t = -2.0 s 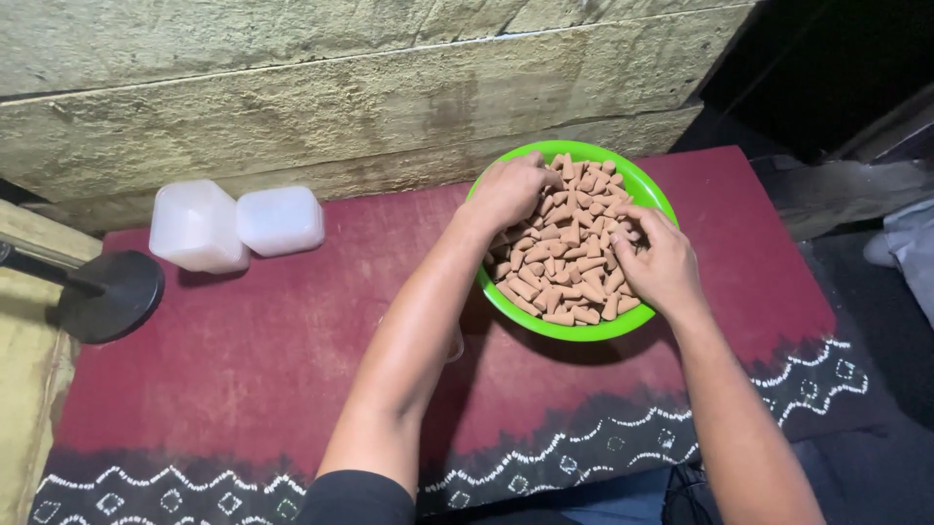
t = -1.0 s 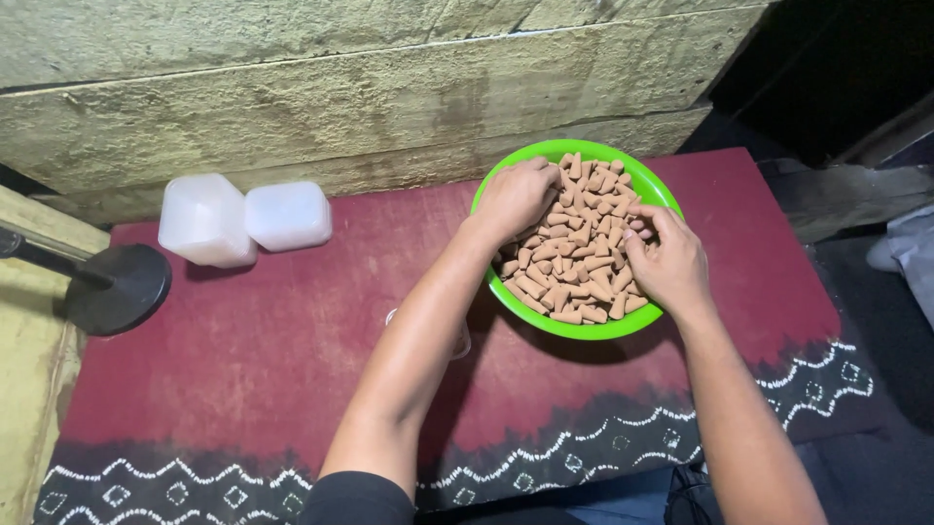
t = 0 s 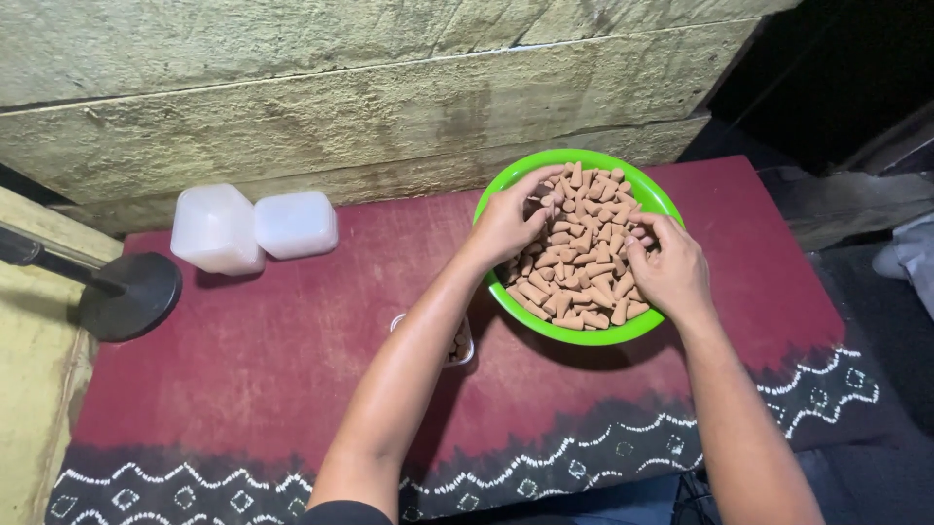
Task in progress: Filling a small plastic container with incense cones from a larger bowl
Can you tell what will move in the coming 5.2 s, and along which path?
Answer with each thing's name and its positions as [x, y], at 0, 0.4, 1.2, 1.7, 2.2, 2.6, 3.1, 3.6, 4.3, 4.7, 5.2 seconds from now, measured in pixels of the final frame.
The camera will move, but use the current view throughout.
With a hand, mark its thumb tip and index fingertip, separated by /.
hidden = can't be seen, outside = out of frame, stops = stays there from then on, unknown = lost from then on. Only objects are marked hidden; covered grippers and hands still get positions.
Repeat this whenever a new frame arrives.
small tan incense cone: hidden hidden [543, 184] [532, 178] [539, 177] [540, 175] [507, 226] hidden hidden hidden hidden
left hand: [545, 211]/[562, 163] [552, 212]/[565, 172] [537, 190]/[546, 167] [530, 183]/[537, 164] [529, 183]/[546, 165] [535, 180]/[543, 158] [512, 232]/[500, 209] [411, 300]/[413, 303] [418, 371]/[424, 326] [414, 353]/[410, 319] [407, 357]/[402, 317]
right hand: [633, 242]/[632, 219] [632, 243]/[632, 220] [580, 234]/[567, 209] [570, 231]/[562, 207] [645, 226]/[637, 207] [648, 225]/[638, 212] [524, 232]/[514, 201] [450, 293]/[439, 282] [435, 310]/[424, 299] [425, 315]/[417, 305] [425, 317]/[418, 316]

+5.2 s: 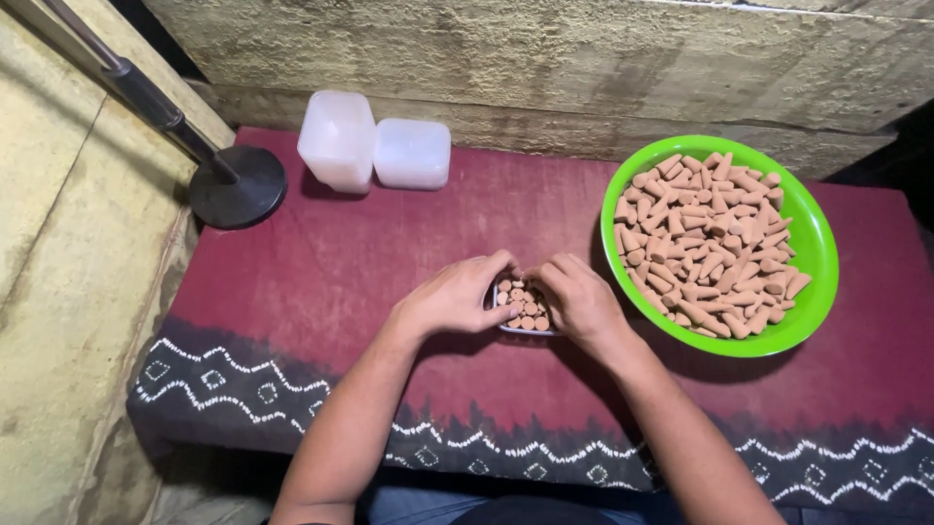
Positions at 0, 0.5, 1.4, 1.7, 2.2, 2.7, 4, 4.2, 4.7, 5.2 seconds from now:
small clear plastic container of cones: [525, 305] [525, 304] [524, 302] [525, 302] [536, 306] [537, 307] [546, 297] [544, 296] [533, 306] [523, 305]
left hand: [514, 317]/[513, 276] [513, 317]/[511, 276] [511, 292]/[517, 284] [511, 289]/[515, 284] [518, 357]/[530, 281] [526, 335]/[530, 282] [532, 326]/[547, 270] [522, 324]/[534, 244] [531, 290]/[533, 273] [521, 284]/[520, 274]
right hand: [533, 281]/[526, 278] [528, 282]/[521, 277] [525, 285]/[534, 278] [528, 290]/[539, 289] [537, 351]/[549, 277] [539, 336]/[552, 287] [566, 276]/[559, 258] [560, 279]/[556, 259] [547, 287]/[548, 263] [542, 292]/[534, 267]

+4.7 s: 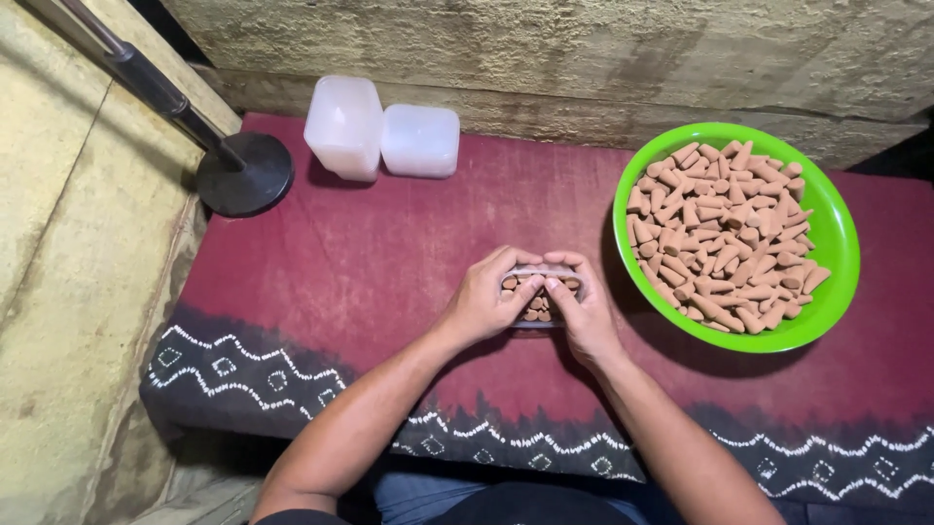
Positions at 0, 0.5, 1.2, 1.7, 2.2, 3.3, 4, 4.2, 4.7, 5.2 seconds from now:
left hand: [539, 280]/[541, 264] [528, 275]/[527, 264] [531, 280]/[535, 261] [523, 285]/[536, 264] [526, 286]/[546, 256] [522, 290]/[540, 286] [533, 293]/[529, 270] [522, 270]/[514, 255] [533, 286]/[531, 234] [523, 277]/[525, 261]
right hand: [555, 277]/[556, 253] [549, 282]/[542, 257] [539, 290]/[544, 249] [547, 285]/[559, 259] [539, 279]/[547, 273] [551, 285]/[540, 279] [540, 287]/[540, 256] [553, 287]/[551, 251] [566, 273]/[569, 237] [551, 287]/[556, 259]

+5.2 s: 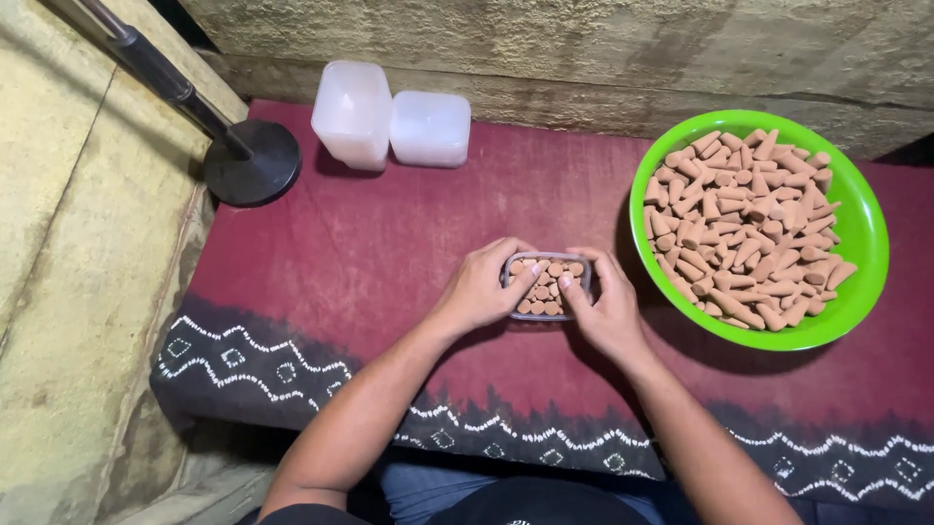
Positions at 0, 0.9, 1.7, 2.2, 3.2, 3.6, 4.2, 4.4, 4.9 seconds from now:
small tan incense cone: hidden hidden [684, 229] [569, 261] hidden hidden hidden hidden hidden
left hand: [536, 270]/[538, 254] [536, 284]/[538, 232] [533, 313]/[549, 259] [532, 315]/[548, 276] [530, 319]/[546, 256] [504, 287]/[540, 235] [489, 235]/[522, 237] [487, 231]/[513, 231] [500, 244]/[514, 243]
right hand: [564, 281]/[570, 251] [762, 213]/[774, 205] [686, 243]/[695, 227] [568, 265]/[565, 251] [552, 261]/[555, 255] [595, 291]/[586, 274] [747, 242]/[746, 215] [728, 230]/[745, 227] [730, 206]/[730, 189]

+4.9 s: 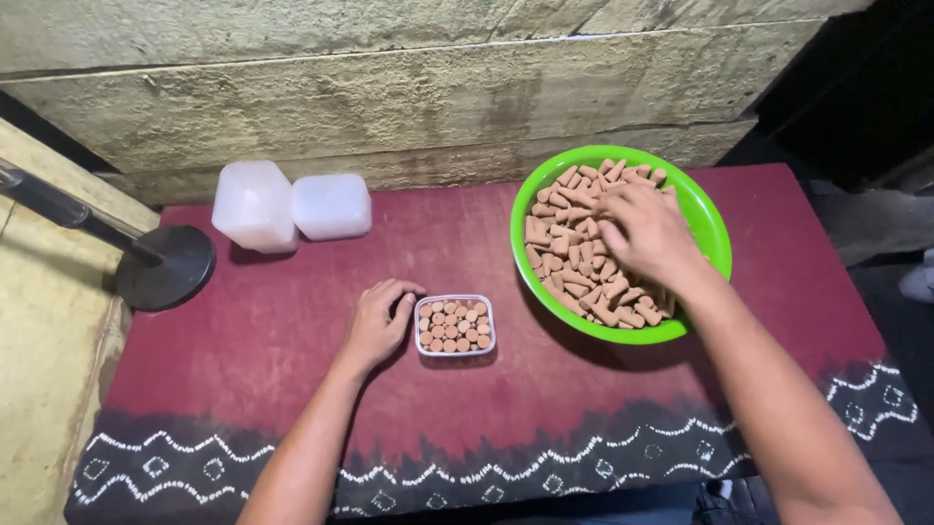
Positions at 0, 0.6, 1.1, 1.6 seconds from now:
left hand: [411, 296]/[424, 292] [413, 297]/[428, 296] [529, 245]/[538, 231] [560, 248]/[561, 231]
right hand: [601, 224]/[597, 211] [612, 256]/[607, 210] [683, 221]/[675, 206] [679, 229]/[674, 212]

